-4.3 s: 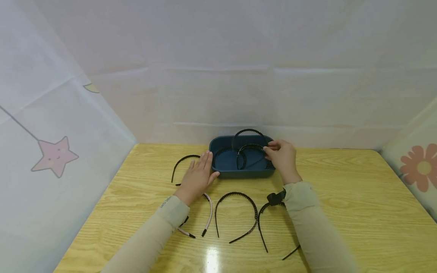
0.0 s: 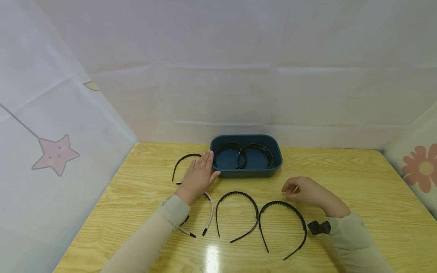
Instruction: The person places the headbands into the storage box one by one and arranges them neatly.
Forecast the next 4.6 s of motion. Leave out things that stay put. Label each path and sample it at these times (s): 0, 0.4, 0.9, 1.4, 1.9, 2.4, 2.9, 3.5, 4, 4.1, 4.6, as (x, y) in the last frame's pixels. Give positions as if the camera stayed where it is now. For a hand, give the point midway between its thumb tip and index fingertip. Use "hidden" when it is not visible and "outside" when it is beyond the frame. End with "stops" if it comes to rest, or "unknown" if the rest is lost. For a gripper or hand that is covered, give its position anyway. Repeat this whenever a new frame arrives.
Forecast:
black wide-toothed headband: (283, 227) (283, 227) (283, 227) (288, 224) (286, 216) (284, 208) (281, 197) (274, 174) (269, 156) (268, 152) (264, 144)

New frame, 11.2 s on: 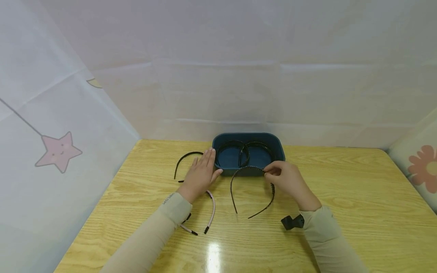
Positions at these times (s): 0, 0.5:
thin dark toothed headband: (253, 190) (251, 173)
right hand: (259, 173) (261, 161)

